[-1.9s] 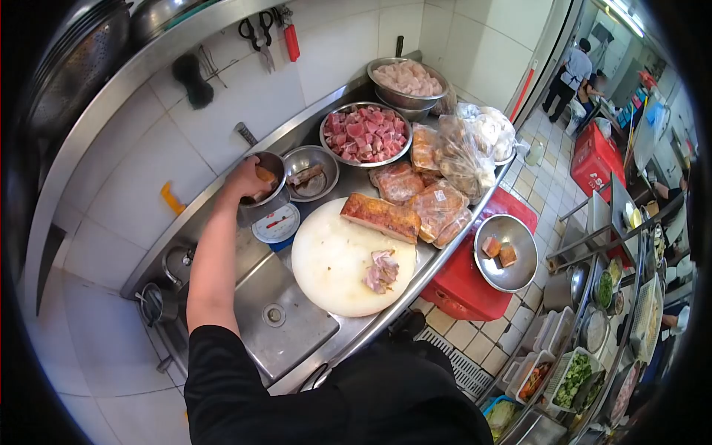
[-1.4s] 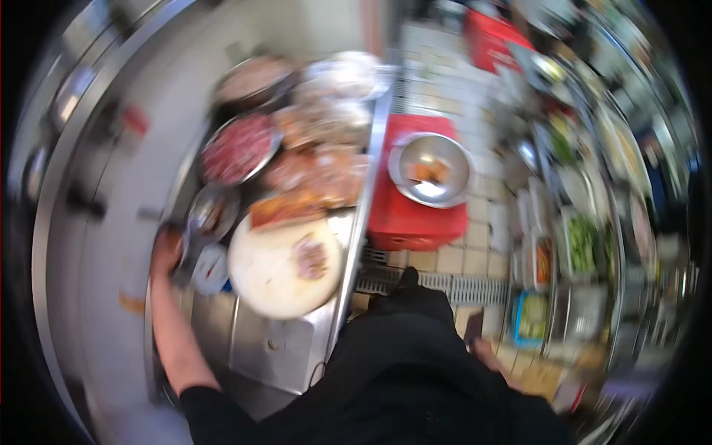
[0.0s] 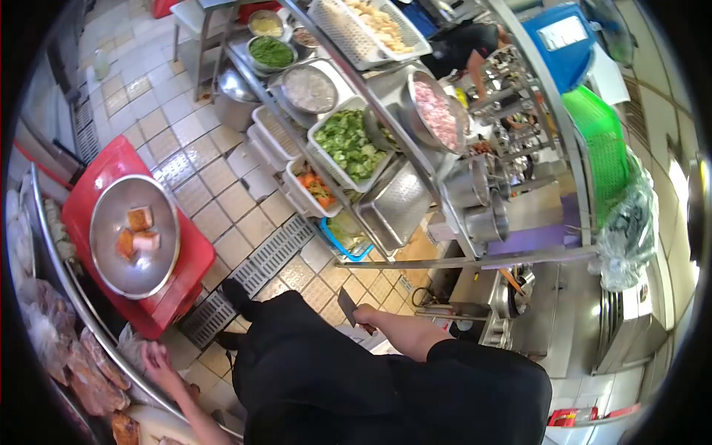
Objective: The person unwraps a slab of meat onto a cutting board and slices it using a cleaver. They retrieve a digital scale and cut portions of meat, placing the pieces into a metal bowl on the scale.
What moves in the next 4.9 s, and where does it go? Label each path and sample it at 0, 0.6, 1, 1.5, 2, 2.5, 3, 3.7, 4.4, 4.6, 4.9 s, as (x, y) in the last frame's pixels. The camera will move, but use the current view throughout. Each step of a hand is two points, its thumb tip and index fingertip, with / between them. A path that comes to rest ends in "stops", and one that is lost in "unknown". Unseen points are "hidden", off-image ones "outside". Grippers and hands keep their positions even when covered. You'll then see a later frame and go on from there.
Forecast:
steel cleaver: (348, 306) (267, 279) (275, 277) hidden hidden hidden hidden (270, 311) stops
long cured pork belly slab: (126, 429) (126, 429) (126, 429) (126, 429) (126, 429) (126, 429) (126, 429) (124, 428) outside outside outside
left hand: (153, 346)/(148, 340) outside (167, 442)/outside unknown
right hand: (352, 311)/(354, 315) (280, 279)/(279, 281) (291, 289)/(290, 289) (313, 304)/(316, 301) (320, 311)/(323, 310) (309, 305)/(312, 301) (309, 317)/(313, 317) (282, 314)/(285, 315) (306, 323)/(310, 323) (300, 317)/(304, 317) (280, 309)/(284, 311)

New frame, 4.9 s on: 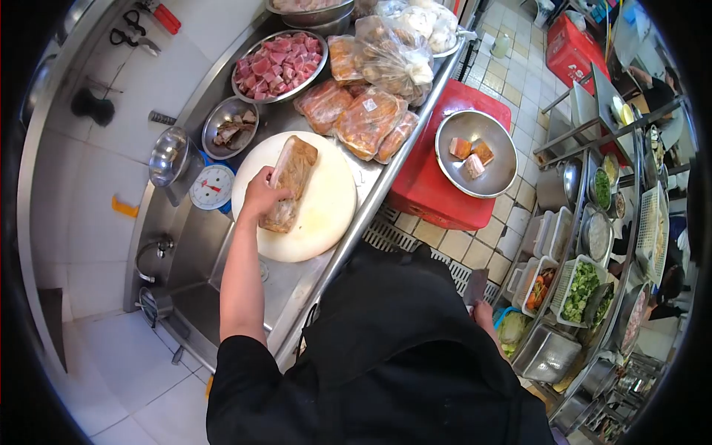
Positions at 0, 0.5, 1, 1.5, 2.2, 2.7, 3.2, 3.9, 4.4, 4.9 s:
steel cleaver: (475, 289) (478, 244) (441, 236) (435, 226) (361, 208) (319, 198) (309, 187) (307, 185) (397, 149) (446, 201)
long cured pork belly slab: (288, 184) (288, 181) (271, 176) (281, 200) (278, 222) (275, 221) (278, 224) (261, 209) stops
left hand: (289, 191)/(281, 174) (280, 203)/(272, 179) (255, 194)/(247, 180) (270, 216)/(293, 190) (305, 214)/(289, 201) (304, 215)/(291, 196) (308, 213)/(294, 196) (273, 182)/(268, 177) (321, 184)/(309, 171) (257, 179)/(235, 162)
right hand: (476, 295)/(475, 299) (478, 269)/(478, 269) (453, 263)/(454, 262) (451, 254)/(452, 250) (392, 240)/(393, 229) (353, 228)/(355, 218) (343, 216)/(344, 211) (333, 205)/(332, 196) (409, 181)/(405, 174) (451, 229)/(451, 227)

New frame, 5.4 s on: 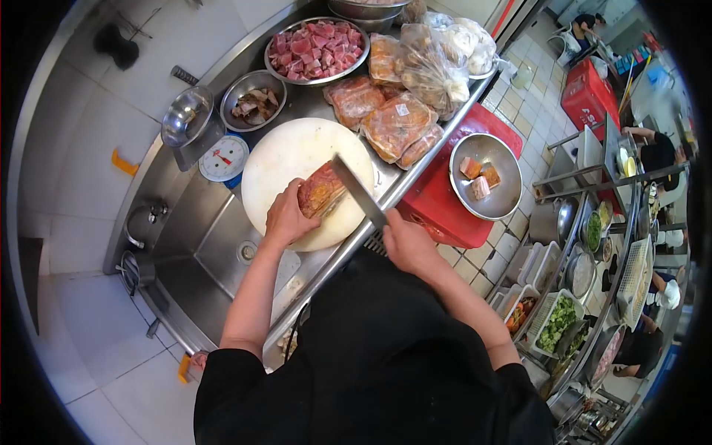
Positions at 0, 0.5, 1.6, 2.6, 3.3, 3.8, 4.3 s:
steel cleaver: (359, 192) (317, 186) (315, 185) (316, 187) (306, 176) (338, 206) (382, 189)
long cured pork belly slab: (310, 198) (314, 201) (310, 203) (309, 197) (313, 199) (279, 197) (276, 198)
left hand: (316, 217)/(301, 184) (315, 218)/(308, 184) (301, 212)/(277, 178) (322, 208)/(307, 184) (322, 206)/(311, 183) (294, 185)/(279, 161) (336, 184)/(315, 156)
right hand: (390, 226)/(392, 214) (351, 224)/(351, 213) (349, 216)/(352, 214) (354, 226)/(355, 221) (336, 211)/(335, 200) (376, 234)/(375, 226) (403, 217)/(407, 211)

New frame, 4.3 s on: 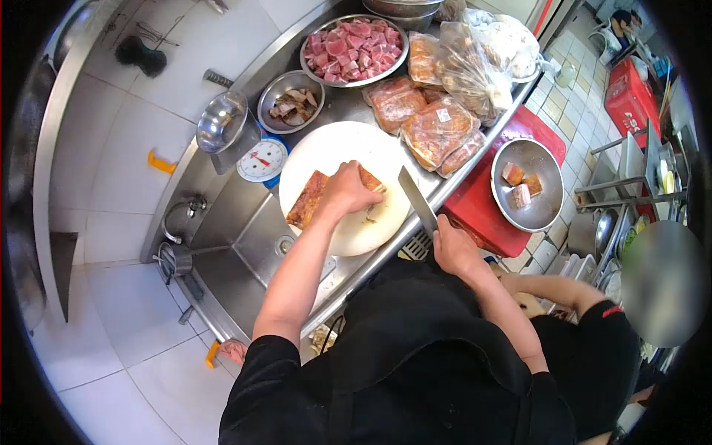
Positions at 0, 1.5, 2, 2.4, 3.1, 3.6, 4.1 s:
steel cleaver: (418, 201) (418, 201) (505, 229) (532, 279) (518, 262) (480, 211) (365, 190)
long cured pork belly slab: (308, 200) (308, 200) (308, 200) (308, 200) (315, 203) (328, 196) (355, 190)
square brown-skinned pork belly chunk: (368, 181) (231, 128) (219, 105) (505, 197) (513, 198) stops
left hand: (373, 194)/(353, 163) (236, 137)/(229, 107) (215, 98)/(222, 84) (526, 194)/(517, 172) (327, 187)/(304, 166) (322, 198)/(326, 190) (351, 209)/(331, 180)
right hand: (438, 231)/(443, 225) (435, 229)/(441, 222) (503, 258)/(502, 253) (523, 292)/(522, 291) (515, 282)/(514, 284) (494, 241)/(495, 239) (404, 219)/(405, 214)

